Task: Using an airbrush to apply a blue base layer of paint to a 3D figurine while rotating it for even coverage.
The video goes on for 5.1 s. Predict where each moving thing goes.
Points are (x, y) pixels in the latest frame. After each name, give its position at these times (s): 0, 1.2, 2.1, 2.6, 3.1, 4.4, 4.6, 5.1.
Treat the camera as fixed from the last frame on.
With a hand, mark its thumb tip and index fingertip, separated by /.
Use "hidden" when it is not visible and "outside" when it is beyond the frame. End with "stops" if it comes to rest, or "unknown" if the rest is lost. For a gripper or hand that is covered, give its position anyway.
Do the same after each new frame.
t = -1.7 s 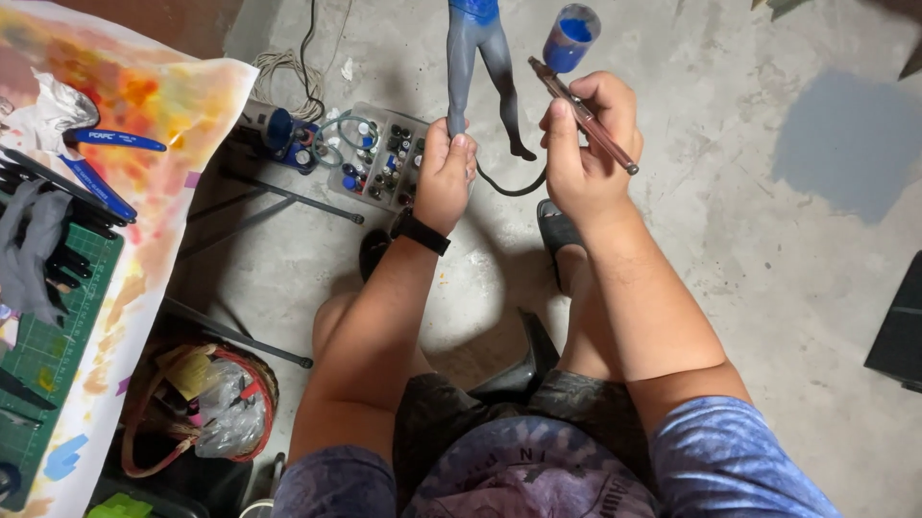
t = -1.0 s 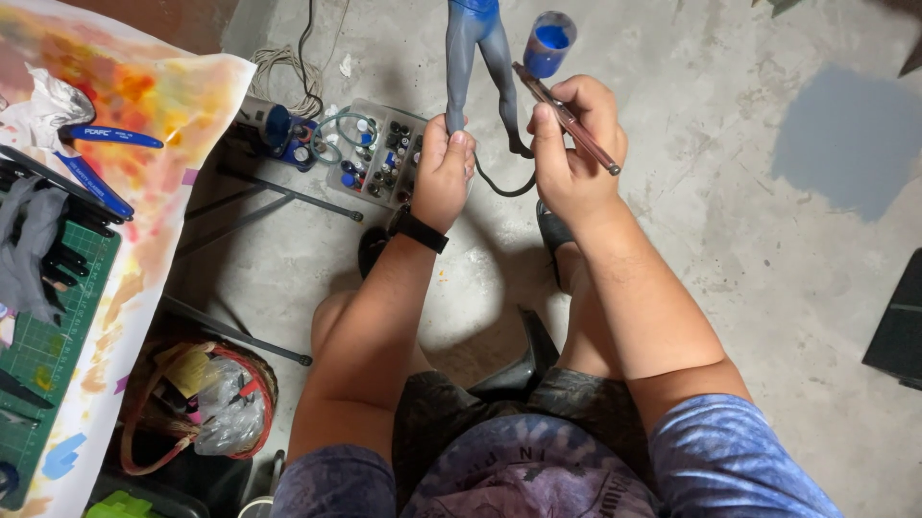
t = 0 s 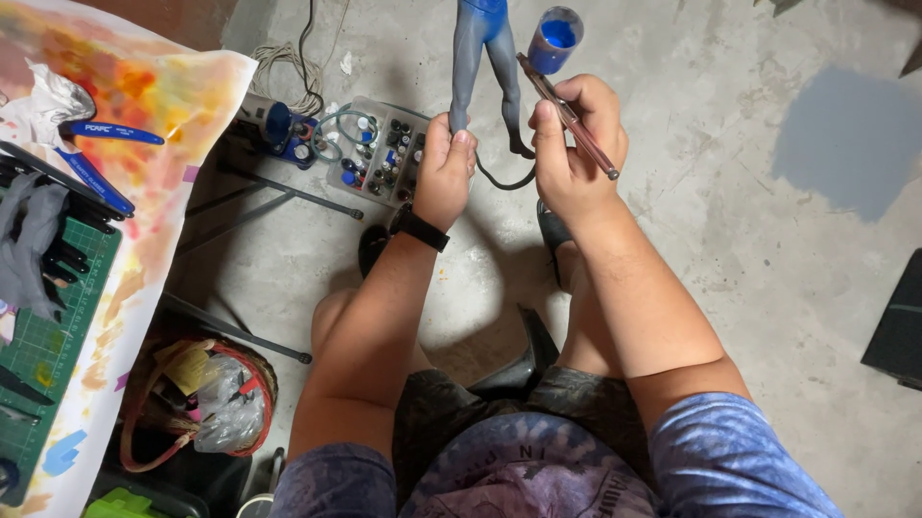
airbrush with blue paint cup: (562, 109) (562, 110) (581, 100) (572, 106) (570, 104) (566, 109) (568, 110) (555, 116)
right hand: (548, 106)/(563, 98) (548, 105)/(557, 99) (567, 98)/(581, 73) (558, 101)/(569, 92) (557, 101)/(569, 90) (551, 108)/(566, 100) (555, 106)/(570, 97) (540, 111)/(551, 106)

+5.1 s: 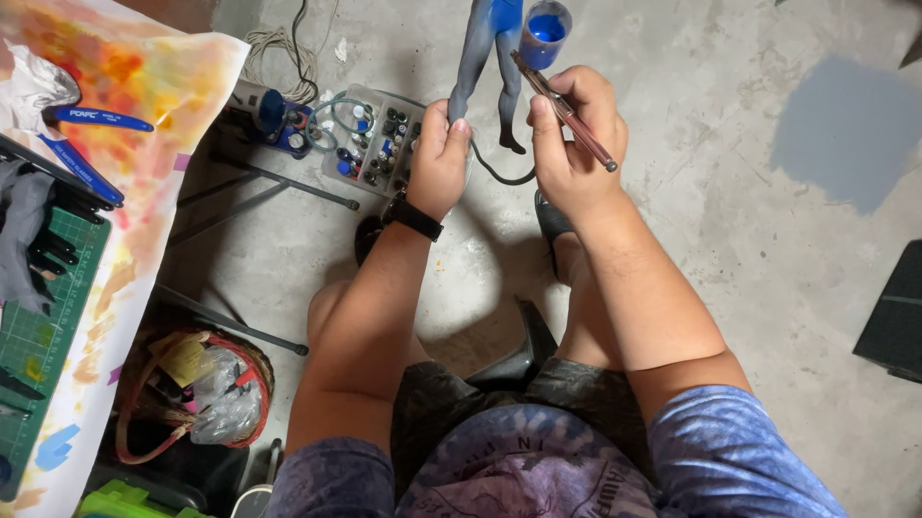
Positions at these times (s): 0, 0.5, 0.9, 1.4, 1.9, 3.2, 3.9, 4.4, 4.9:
blue and gray figurine: (491, 35) (483, 33) (481, 33) (491, 33) (486, 35) (481, 31) (469, 35) (469, 42) (474, 44)

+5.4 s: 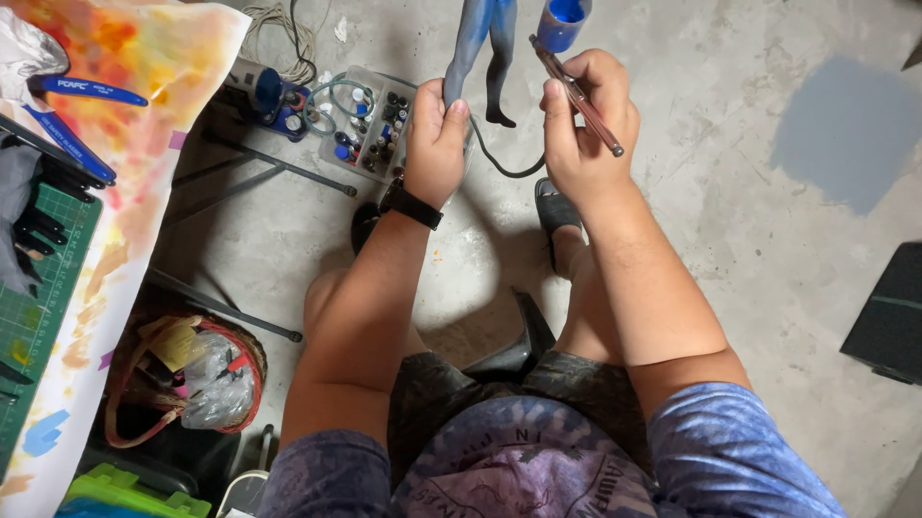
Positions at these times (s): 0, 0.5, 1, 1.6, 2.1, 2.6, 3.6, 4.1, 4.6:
blue and gray figurine: (481, 29) (480, 27) (477, 25) (479, 26) (477, 26) (459, 10) (476, 30) (474, 34) (473, 38)
airbrush with blue paint cup: (572, 89) (574, 88) (573, 89) (588, 84) (571, 90) (630, 80) (604, 104) (589, 108) (583, 109)
left hand: (458, 105)/(459, 94) (456, 103)/(457, 93) (453, 102)/(458, 93) (454, 102)/(459, 95) (453, 100)/(457, 94) (426, 89)/(439, 75) (430, 91)/(444, 99) stops
right hand: (557, 83)/(569, 77) (560, 82)/(571, 78) (556, 86)/(570, 77) (573, 78)/(588, 71) (556, 85)/(568, 76) (617, 75)/(632, 49) (588, 100)/(598, 79) (572, 106)/(589, 97) (565, 107)/(581, 98)

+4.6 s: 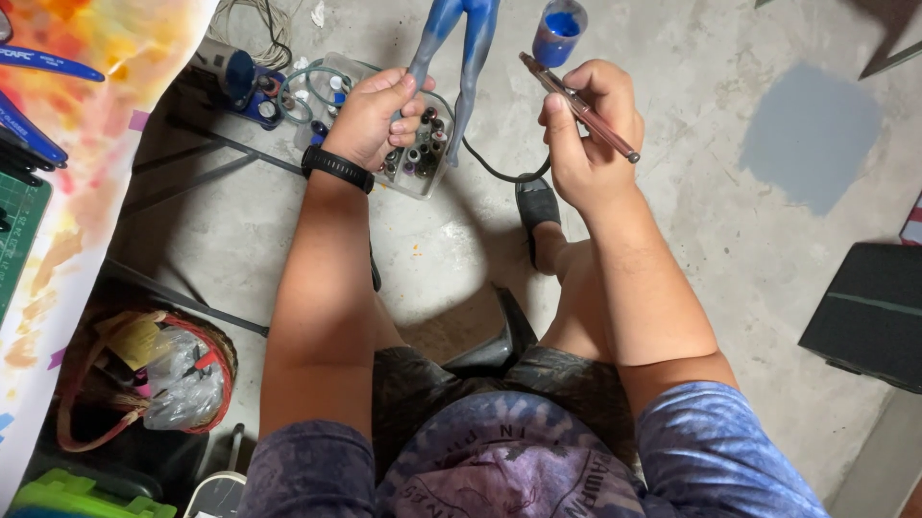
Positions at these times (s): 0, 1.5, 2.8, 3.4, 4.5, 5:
blue and gray figurine: (460, 26) (449, 23) (456, 21) (450, 22) outside outside
airbrush with blue paint cup: (573, 101) (573, 94) (559, 95) (543, 107) (599, 63) (665, 66)
left hand: (416, 76)/(428, 87) (410, 73)/(426, 82) (413, 75)/(427, 84) (410, 72)/(425, 82) (376, 47)/(390, 39) (430, 77)/(426, 59)
right hand: (556, 98)/(571, 90) (557, 92)/(572, 84) (542, 92)/(558, 81) (525, 104)/(539, 93) (583, 47)/(575, 30) (658, 58)/(648, 40)

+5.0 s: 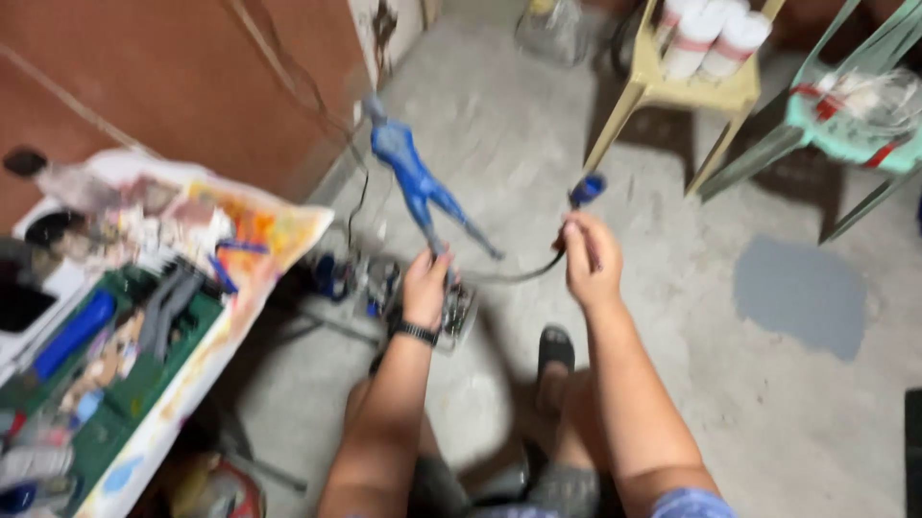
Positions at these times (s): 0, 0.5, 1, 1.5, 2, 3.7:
blue and gray figurine: (412, 176) (405, 198) (408, 211) (489, 217) (482, 240) (537, 226)
airbrush with blue paint cup: (576, 230) (539, 254) (553, 274) (601, 320) (598, 336) hidden
left hand: (448, 254)/(447, 245) (455, 257)/(449, 246) (460, 269)/(470, 260) (539, 306)/(547, 291) (552, 332)/(559, 333) (545, 218)/(550, 207)
right hand: (570, 226)/(562, 219) (531, 252)/(537, 238) (539, 267)/(532, 250) (587, 317)/(587, 289) (583, 360)/(597, 331) outside

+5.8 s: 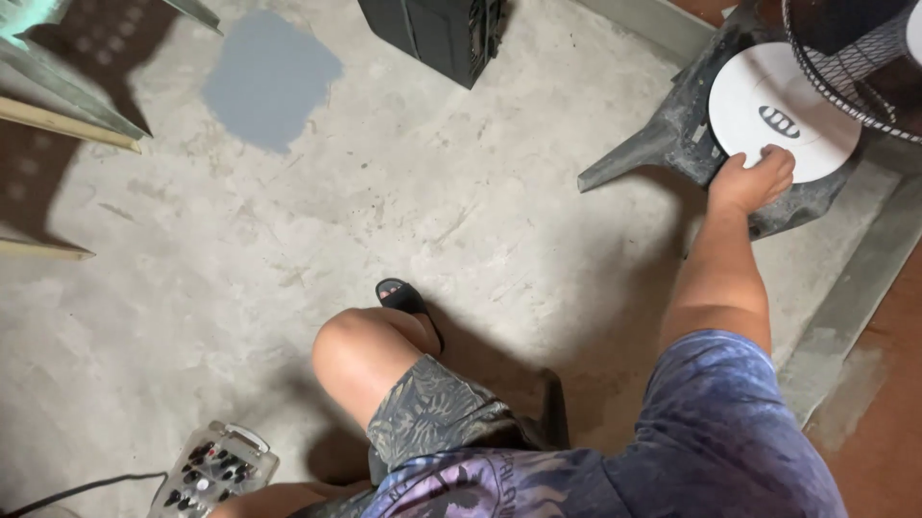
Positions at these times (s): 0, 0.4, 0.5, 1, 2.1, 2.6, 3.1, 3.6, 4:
dark gray plastic stool: (713, 144) (713, 144) (695, 135) (707, 138) (701, 138) (705, 139) (530, 141) (530, 141) hidden
right hand: (745, 162)/(763, 152) (794, 176)/(821, 193) (770, 195)/(775, 204) (750, 216)/(781, 205) (738, 234)/(794, 210) (722, 237)/(782, 211) unknown

